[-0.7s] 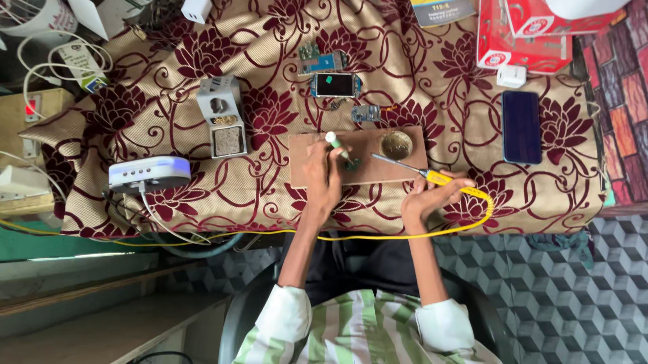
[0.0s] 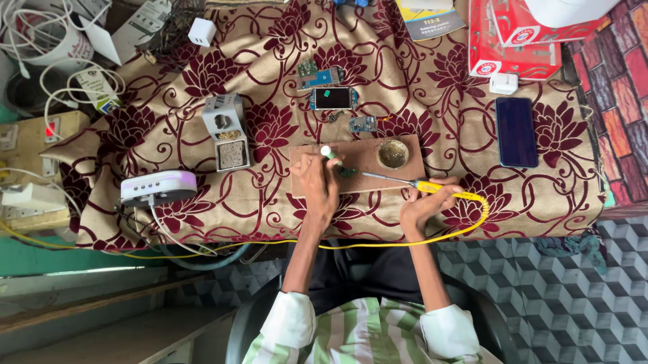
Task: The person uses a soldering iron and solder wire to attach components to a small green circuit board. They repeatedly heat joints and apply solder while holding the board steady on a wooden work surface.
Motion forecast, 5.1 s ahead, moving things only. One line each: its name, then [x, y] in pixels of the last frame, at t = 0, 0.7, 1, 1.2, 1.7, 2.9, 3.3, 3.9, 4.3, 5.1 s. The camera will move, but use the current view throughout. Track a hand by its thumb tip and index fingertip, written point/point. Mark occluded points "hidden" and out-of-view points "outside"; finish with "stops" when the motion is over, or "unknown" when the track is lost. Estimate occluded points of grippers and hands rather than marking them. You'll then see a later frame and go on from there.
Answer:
yellow soldering iron: [419, 185] [413, 181] [414, 182] [412, 181] [410, 180] [385, 139] [378, 167] [382, 180] [415, 187] [428, 192]
small green screwdriver with white cap: [332, 158] [335, 163] [329, 160] [330, 160] [331, 163] [333, 164] [323, 163] [324, 166] [311, 155] [322, 162]
left hand: [330, 162]/[339, 156] [334, 169]/[339, 162] [330, 164]/[334, 157] [330, 165]/[335, 159] [330, 167]/[335, 157] [330, 171]/[333, 164] [321, 167]/[319, 158] [324, 172]/[321, 162] [307, 160]/[313, 158] [325, 170]/[329, 158]
right hand: [464, 189]/[438, 183] [454, 182]/[427, 184] [454, 179]/[428, 183] [454, 181]/[428, 182] [443, 167]/[420, 176] [367, 126]/[372, 141] [367, 152]/[370, 155] [378, 166]/[378, 174] [449, 185]/[428, 189] [475, 196]/[445, 194]

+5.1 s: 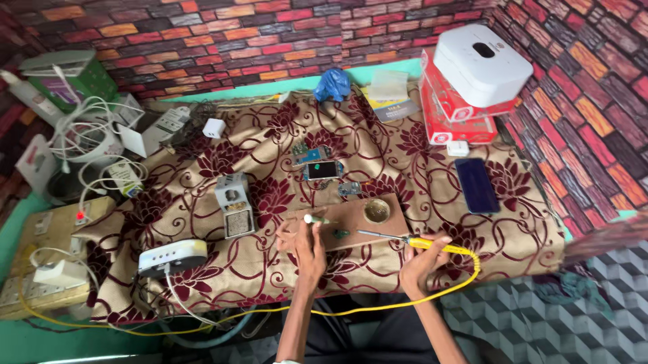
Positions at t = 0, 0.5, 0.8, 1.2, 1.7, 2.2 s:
yellow soldering iron: [412, 241] [400, 233] stops
right hand: [452, 239]/[428, 241] [434, 232]/[413, 232] stops

